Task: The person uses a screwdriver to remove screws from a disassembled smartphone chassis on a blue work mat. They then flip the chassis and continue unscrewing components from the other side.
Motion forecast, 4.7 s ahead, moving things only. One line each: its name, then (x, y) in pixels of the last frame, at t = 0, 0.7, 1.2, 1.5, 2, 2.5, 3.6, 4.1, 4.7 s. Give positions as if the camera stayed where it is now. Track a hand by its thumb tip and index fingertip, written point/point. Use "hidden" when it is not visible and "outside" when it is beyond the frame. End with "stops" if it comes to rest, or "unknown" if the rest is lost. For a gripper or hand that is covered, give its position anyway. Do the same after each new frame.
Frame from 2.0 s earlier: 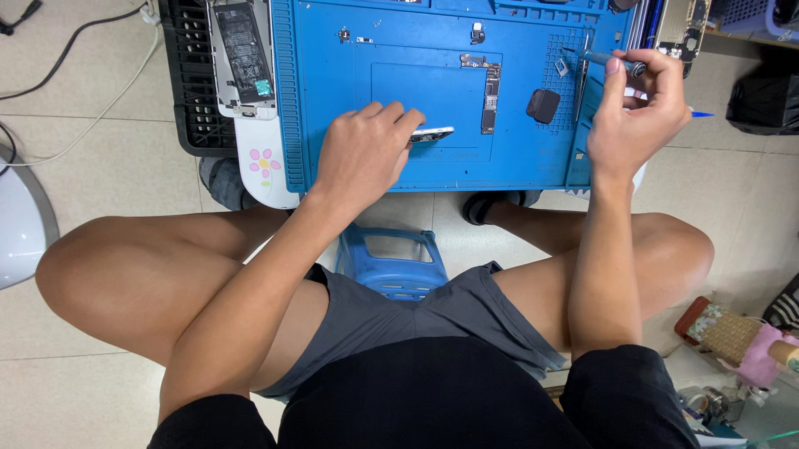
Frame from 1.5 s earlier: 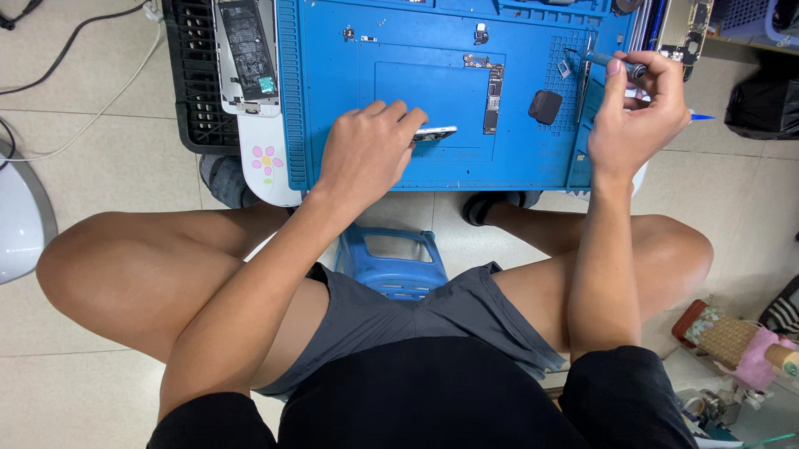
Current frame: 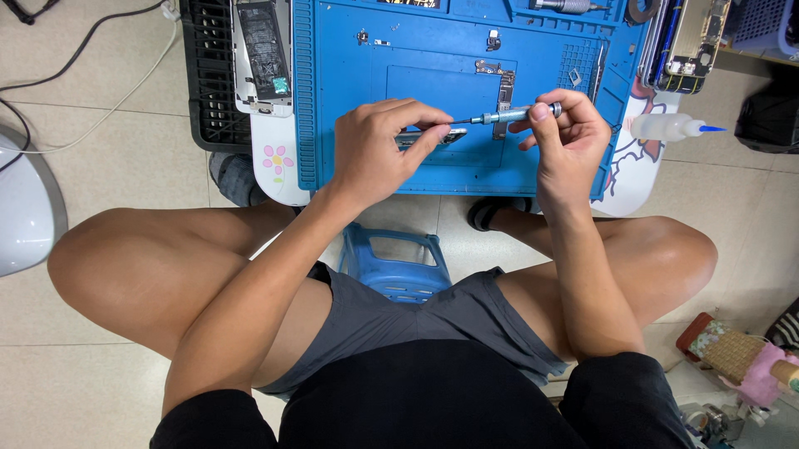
right hand: (538, 106)/(537, 101) (539, 108)/(540, 103) (537, 108)/(540, 101) (539, 108)/(542, 102) (538, 109)/(540, 103) (536, 110)/(544, 104) (536, 113)/(548, 106) (531, 124)/(546, 117) (530, 124)/(545, 112)

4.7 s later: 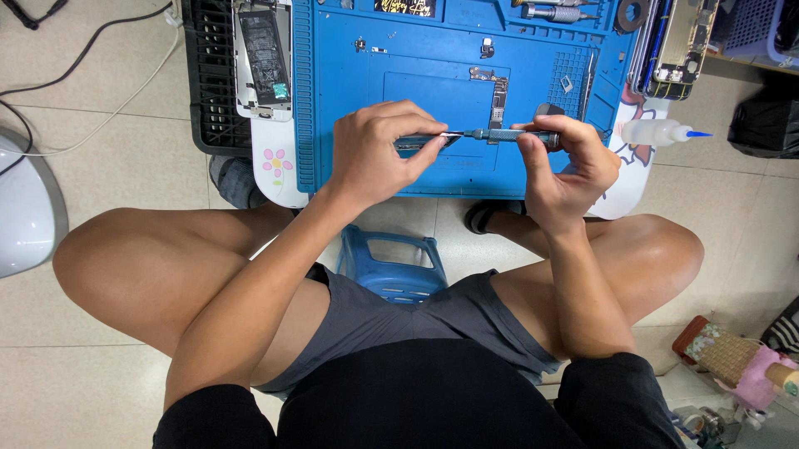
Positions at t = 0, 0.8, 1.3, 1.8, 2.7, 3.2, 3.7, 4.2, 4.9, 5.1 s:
silver smartphone chassis: (416, 142) (416, 140) (411, 139) (411, 140) (411, 140) (408, 139) (406, 139) (399, 136) stops
blue precision screwdriver: (503, 135) (480, 148) (458, 138) (459, 135) (453, 136) (449, 137) (439, 140) (437, 140) hidden hidden
left hand: (438, 136)/(446, 134) (424, 132)/(440, 130) (421, 127)/(443, 132) (420, 127)/(446, 133) (424, 126)/(445, 130) (423, 130)/(440, 117) (423, 130)/(443, 121) (417, 125)/(431, 118) (418, 123)/(424, 132) (419, 127)/(433, 127)
right hand: (523, 130)/(537, 119) (478, 147)/(518, 123) (451, 142)/(482, 139) (449, 137)/(476, 135) (447, 139)/(474, 137) (451, 133)/(456, 126) (441, 130)/(452, 132) (444, 133)/(461, 130) (428, 137)/(451, 128) (441, 139)/(449, 123)

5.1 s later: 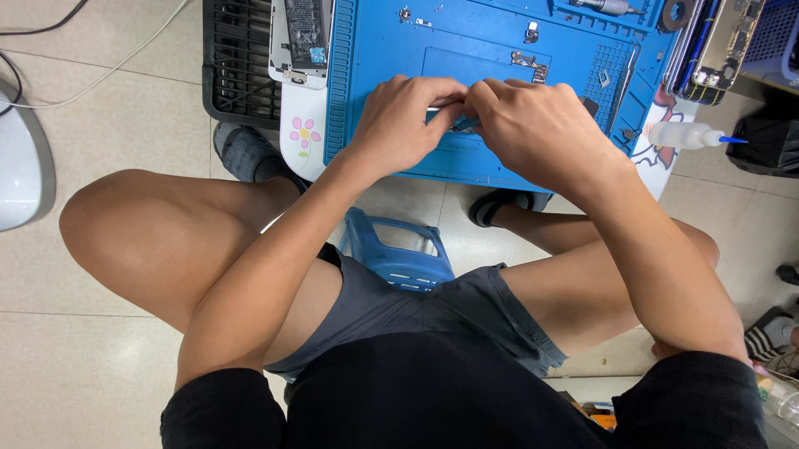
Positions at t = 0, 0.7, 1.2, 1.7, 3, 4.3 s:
left hand: (460, 105)/(474, 107) (464, 101)/(471, 104) (463, 104)/(465, 112) (460, 105)/(467, 106) (461, 95)/(478, 90) (457, 102)/(472, 71)
right hand: (479, 120)/(488, 105) (468, 122)/(492, 98) (464, 117)/(493, 100) (467, 112)/(491, 90) (475, 124)/(492, 101) (464, 105)/(489, 95)

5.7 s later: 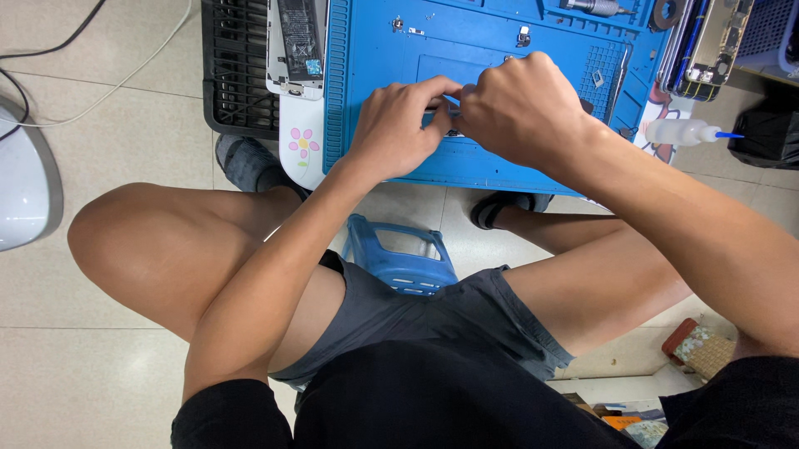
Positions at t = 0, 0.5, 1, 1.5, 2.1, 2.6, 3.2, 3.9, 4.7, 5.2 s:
silver smartphone chassis: (431, 117) (431, 118) (431, 119) (429, 119) (438, 121) (473, 109) (500, 136) (504, 154) (507, 156) (503, 146)
blue precision screwdriver: hidden hidden hidden hidden (476, 120) (582, 158) (554, 172) stops
left hand: (442, 105)/(462, 96) (445, 104)/(464, 97) (445, 106)/(464, 100) (446, 111)/(448, 112) (446, 106)/(463, 96) (472, 105)/(484, 77) (502, 132)/(510, 102) (496, 153)/(517, 138) (497, 154)/(514, 139) (496, 143)/(507, 122)
right hand: (459, 107)/(499, 121) (457, 118)/(502, 122) (464, 109)/(498, 125) (472, 98)/(481, 103) (472, 117)/(515, 124) (591, 158)/(583, 152) (512, 162)/(518, 183) (517, 160)/(515, 175) (522, 159)/(514, 169) (517, 158)/(521, 179)

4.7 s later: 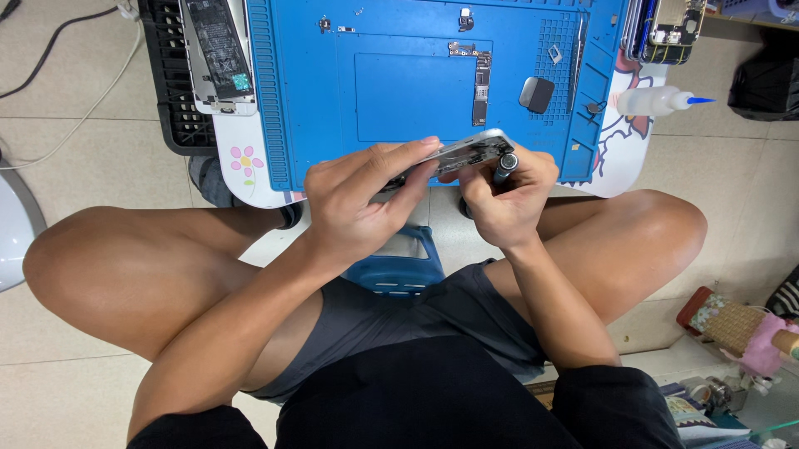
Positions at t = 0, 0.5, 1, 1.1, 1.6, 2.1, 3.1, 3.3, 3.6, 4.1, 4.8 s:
silver smartphone chassis: (439, 161) (434, 150) (440, 140) (446, 142) (430, 167) (432, 168) (415, 132) (421, 136) (424, 130) (420, 124) (417, 123)
blue precision screwdriver: (503, 172) (501, 169) (499, 146) (505, 144) (482, 161) (487, 150) (527, 115) (537, 99) (522, 98) (515, 99) (529, 100)
left hand: (427, 161)/(434, 145) (423, 149)/(425, 127) (431, 138)/(429, 110) (439, 141)/(436, 108) (434, 133)/(441, 126) (441, 135)/(447, 132) (397, 100)/(409, 98) (414, 110)/(423, 101) (418, 106)/(425, 89) (406, 104)/(397, 68) (369, 103)/(377, 80)
right hand: (461, 160)/(454, 172) (454, 160)/(463, 182) (472, 138)/(470, 165) (480, 137)/(482, 163) (462, 160)/(477, 181) (464, 147)/(470, 180) (504, 100)/(499, 122) (519, 86)/(516, 103) (507, 82)/(503, 89) (498, 87)/(497, 86) (512, 84)/(508, 84)

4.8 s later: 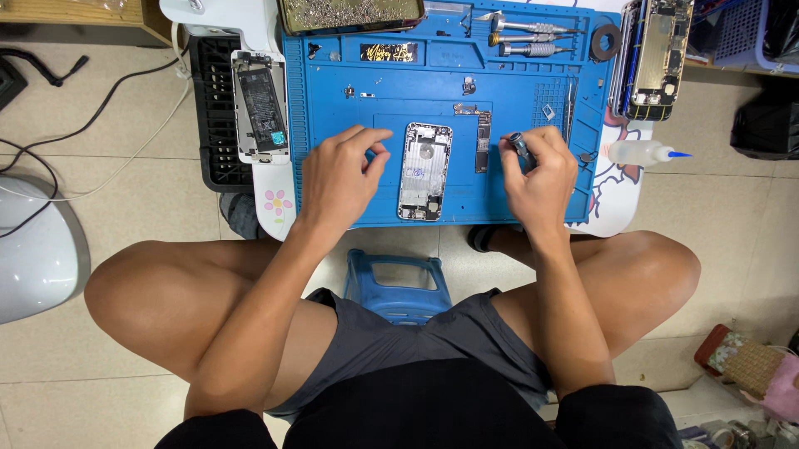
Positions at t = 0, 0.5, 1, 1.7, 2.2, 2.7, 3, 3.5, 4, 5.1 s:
blue precision screwdriver: (522, 153) (500, 139) (509, 131) (542, 144) (514, 144) (487, 141) (484, 140) (482, 139) (540, 128) (507, 144)
L-shaped phone logic board: (483, 135) (483, 135) (485, 136) (494, 148) (470, 156) (449, 161) (446, 161) (446, 161) (496, 144) (469, 161)
left hand: (383, 156)/(390, 138) (410, 202)/(417, 171) (411, 206)/(415, 168) (409, 204)/(414, 164) (411, 203)/(413, 164) (413, 206)/(416, 168) (413, 204)/(416, 168) (413, 204)/(415, 169) (413, 206)/(415, 164) (412, 204)/(415, 171)
right hand: (507, 140)/(503, 140) (489, 157)/(490, 107) (481, 158)/(493, 113) (510, 132)/(512, 128) (481, 138)/(485, 133) (455, 138)/(459, 132) (453, 136)/(455, 131) (454, 135)/(454, 131) (511, 120)/(509, 120) (476, 138)/(477, 136)

